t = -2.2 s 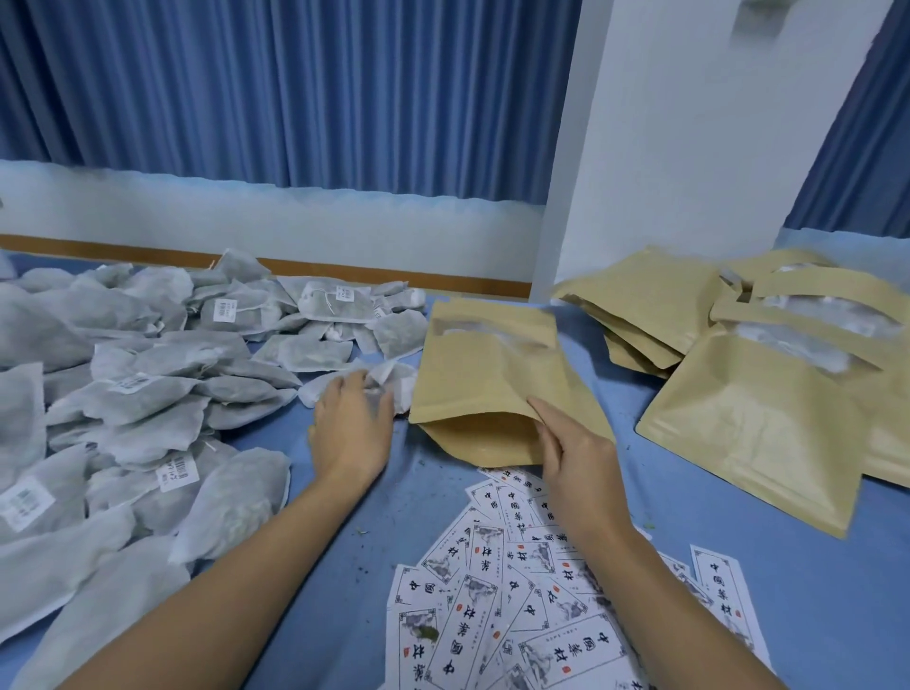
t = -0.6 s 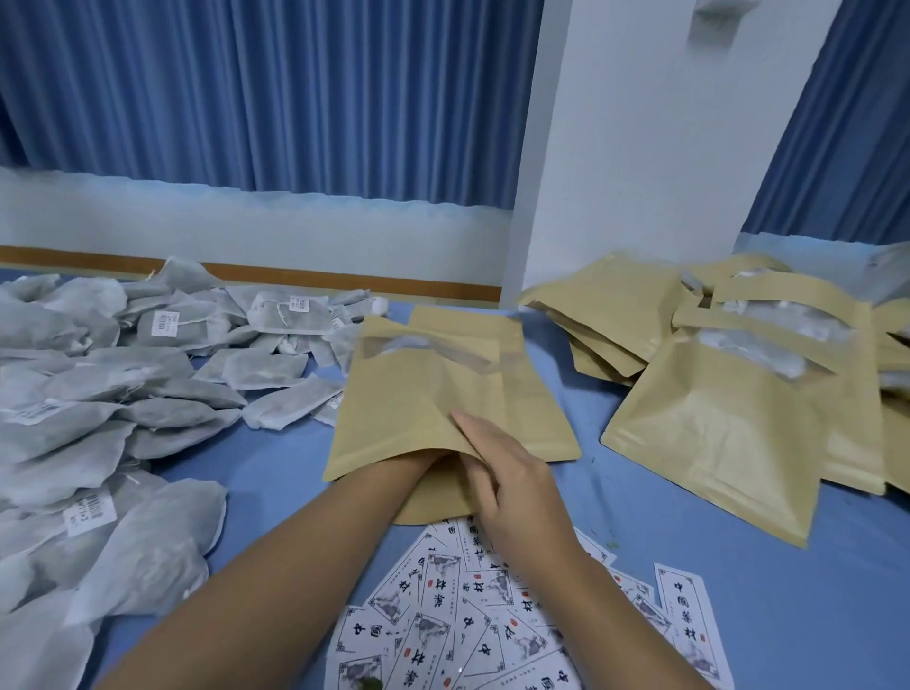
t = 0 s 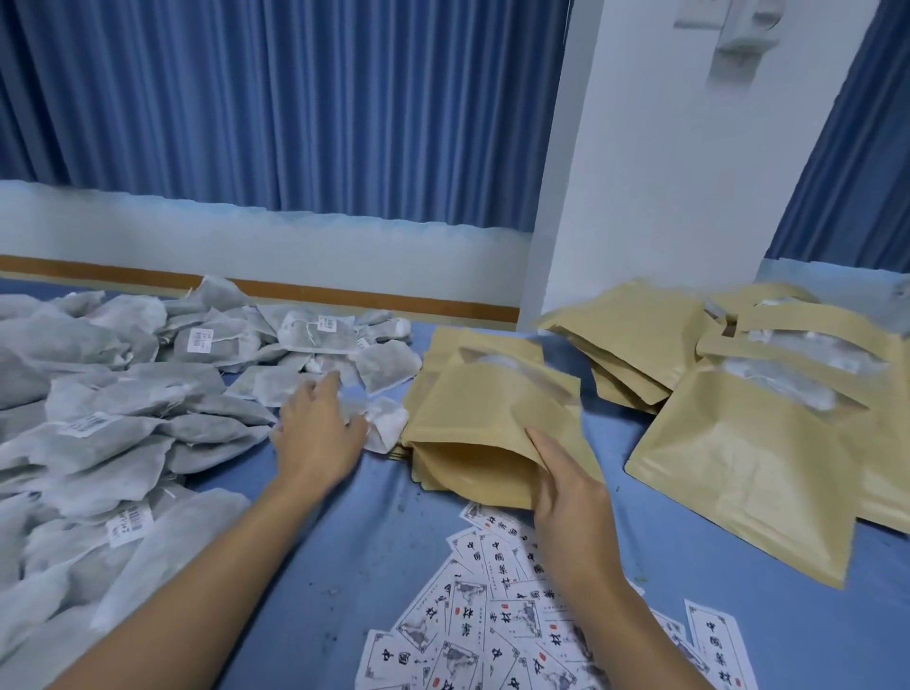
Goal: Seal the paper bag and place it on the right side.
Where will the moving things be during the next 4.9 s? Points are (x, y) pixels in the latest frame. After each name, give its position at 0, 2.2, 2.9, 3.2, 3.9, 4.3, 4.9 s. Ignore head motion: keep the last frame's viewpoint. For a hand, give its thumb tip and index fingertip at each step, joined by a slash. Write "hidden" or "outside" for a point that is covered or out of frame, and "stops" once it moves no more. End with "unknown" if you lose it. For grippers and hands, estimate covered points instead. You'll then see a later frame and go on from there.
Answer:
kraft paper bag with window: (493, 420) (464, 425) (493, 415) (494, 416) (495, 407) (489, 403) (493, 414)
small white sachet: (381, 423) (381, 423) (387, 435) (387, 402) (512, 490) hidden hidden
left hand: (354, 406)/(340, 382) (511, 467)/(510, 452) (379, 435)/(363, 432) (391, 410)/(371, 386) (470, 492)/(494, 464) (520, 466)/(517, 457) (531, 459)/(532, 462)
right hand: (548, 473)/(524, 426) (538, 485)/(504, 427) (552, 475)/(522, 433) (554, 474)/(524, 430) stops

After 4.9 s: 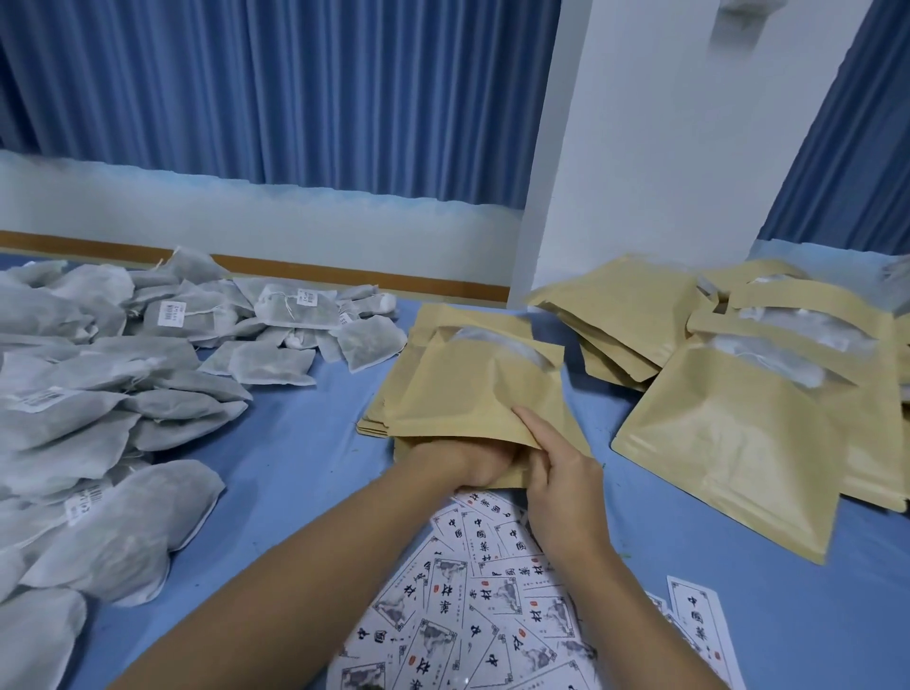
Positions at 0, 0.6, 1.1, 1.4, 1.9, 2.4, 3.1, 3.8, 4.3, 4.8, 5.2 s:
kraft paper bag with window: (476, 391) (471, 389) (468, 387) (477, 379) (455, 392) (471, 393) (450, 398) (442, 392) (439, 396) (433, 402) (445, 406)
small white sachet: (263, 363) (231, 363) (363, 355) (485, 473) hidden hidden hidden hidden hidden hidden hidden
left hand: (516, 437)/(517, 440) (305, 361)/(291, 334) (363, 367)/(355, 343) (478, 472)/(482, 447) (492, 442)/(489, 423) (454, 431)/(455, 409) (430, 420)/(439, 417) (442, 423)/(442, 428) (468, 439)/(467, 450) (470, 442)/(474, 461) (465, 440)/(471, 466)
right hand: (543, 452)/(515, 404) (536, 453)/(506, 407) (534, 450)/(505, 406) (540, 444)/(515, 400) (536, 448)/(506, 402) (536, 440)/(517, 399) (522, 468)/(474, 425) (522, 434)/(511, 442) (498, 438)/(489, 446) (492, 437)/(491, 447) (485, 441)/(482, 453)

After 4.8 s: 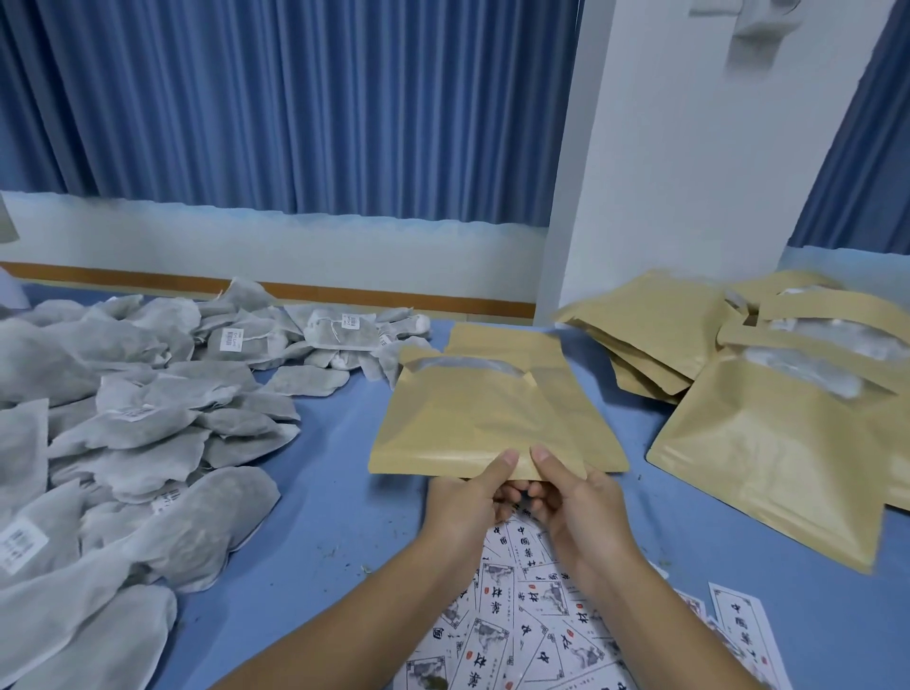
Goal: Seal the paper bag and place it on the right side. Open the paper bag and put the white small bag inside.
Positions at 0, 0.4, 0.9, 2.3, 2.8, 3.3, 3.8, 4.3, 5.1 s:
kraft paper bag with window: (476, 415) (488, 418) (502, 418) (551, 367) (717, 316) (733, 280) stops
kraft paper bag with window: (555, 377) (555, 377) (555, 377) (555, 377) (555, 377) (555, 377) (546, 366) (518, 411) (493, 482)
left hand: (512, 453)/(516, 471) (506, 451)/(514, 475) (503, 457)/(506, 474) (522, 426)/(526, 414) (667, 343)/(667, 355) (572, 375)/(584, 376) (523, 472)/(504, 406) (501, 479)/(492, 459) (489, 470)/(483, 490)
right hand: (532, 448)/(532, 457) (526, 451)/(524, 463) (523, 458)/(529, 469) (585, 435)/(592, 409) (719, 368)/(714, 373) (608, 370)/(600, 355) (545, 422)/(536, 430) (509, 476)/(523, 475) (524, 482)/(526, 497)

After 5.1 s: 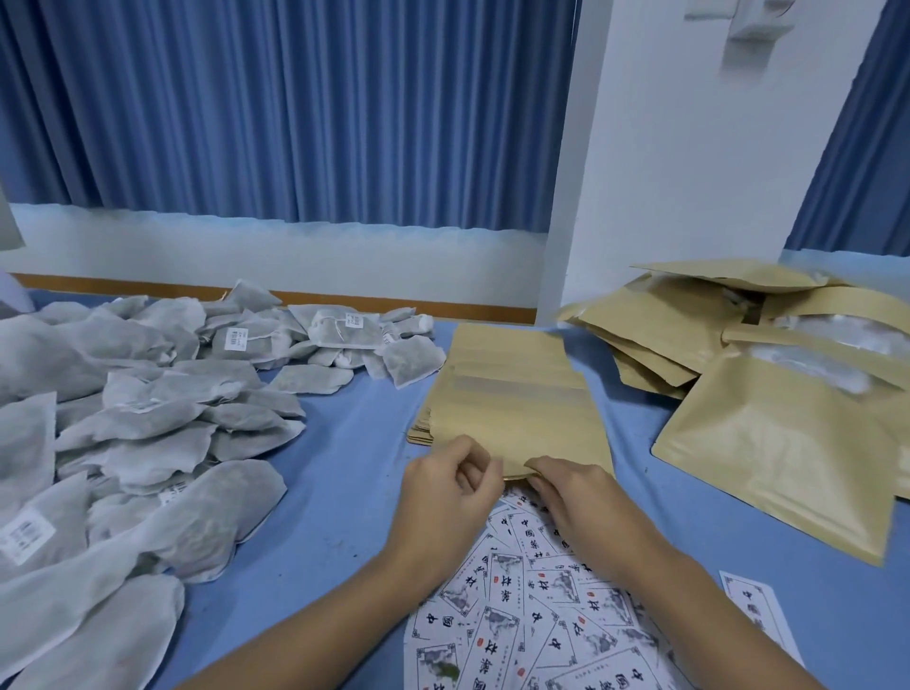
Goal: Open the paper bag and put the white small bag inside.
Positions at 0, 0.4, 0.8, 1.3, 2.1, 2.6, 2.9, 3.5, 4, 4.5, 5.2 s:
kraft paper bag with window: (519, 405) (517, 403) (516, 407) (515, 408) (510, 403) (511, 414) (510, 409) (502, 400) (506, 390) (523, 401) (524, 409)
left hand: (496, 461)/(491, 480) (515, 456)/(516, 485) (484, 467)/(502, 475) (507, 455)/(506, 471) (488, 481)/(498, 485) (500, 496)/(506, 506) (476, 472)/(486, 498) (482, 525)/(514, 504) (538, 417)/(521, 403) (550, 479)/(557, 478) (572, 539)/(571, 550)
right hand: (531, 474)/(533, 489) (533, 469)/(527, 448) (510, 485)/(500, 466) (516, 479)/(501, 468) (521, 471)/(523, 484) (566, 447)/(564, 464) (541, 478)/(549, 499) (572, 470)/(545, 453) (602, 444)/(574, 392) (581, 438)/(564, 404) (582, 445)/(562, 414)

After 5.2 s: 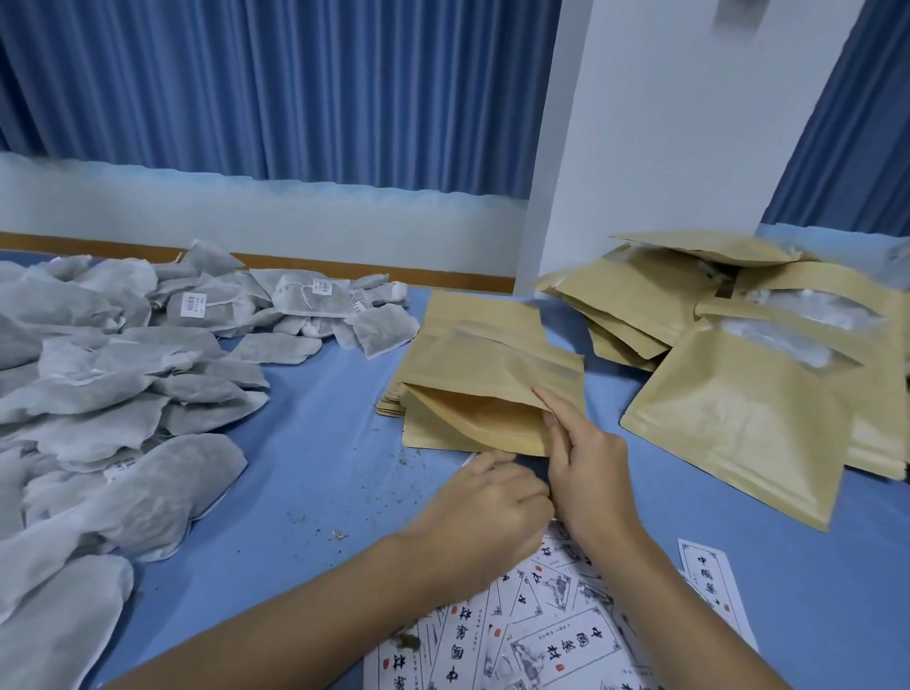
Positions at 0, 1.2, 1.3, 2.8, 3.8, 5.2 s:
kraft paper bag with window: (495, 381) (491, 380) (488, 381) (468, 369) (466, 364) (474, 342)
left hand: (538, 511)/(537, 521) (511, 399)/(512, 399) (521, 402)/(518, 399) (422, 402)/(433, 391) (432, 388)/(426, 412) (456, 392)/(465, 375)
right hand: (552, 418)/(533, 387) (542, 420)/(524, 393) (543, 422)/(524, 398) (495, 396)/(485, 377) (498, 404)/(480, 379) (497, 391)/(485, 368)

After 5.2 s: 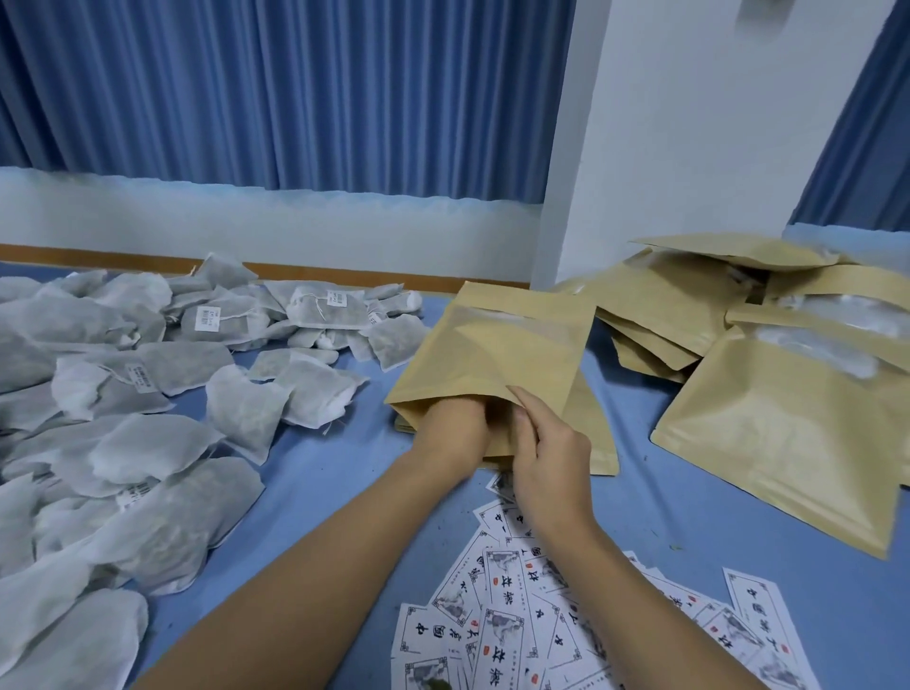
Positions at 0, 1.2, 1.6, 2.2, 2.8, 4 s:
kraft paper bag with window: (498, 356) (468, 382) (486, 375) (485, 372) (488, 367) (506, 365)
small white sachet: (245, 408) (313, 404) (380, 389) (481, 452) hidden hidden
small white sachet: (317, 390) (353, 397) (352, 408) (351, 424) (351, 424) (519, 427)
left hand: (478, 407)/(486, 389) (376, 411)/(347, 373) (422, 407)/(368, 354) (472, 455)/(498, 452) (492, 389)/(483, 383) (490, 457)/(525, 431)
right hand: (522, 408)/(509, 383) (509, 421)/(492, 393) (517, 410)/(501, 392) (531, 411)/(514, 393) (521, 406)/(507, 382) (541, 414)/(529, 393)

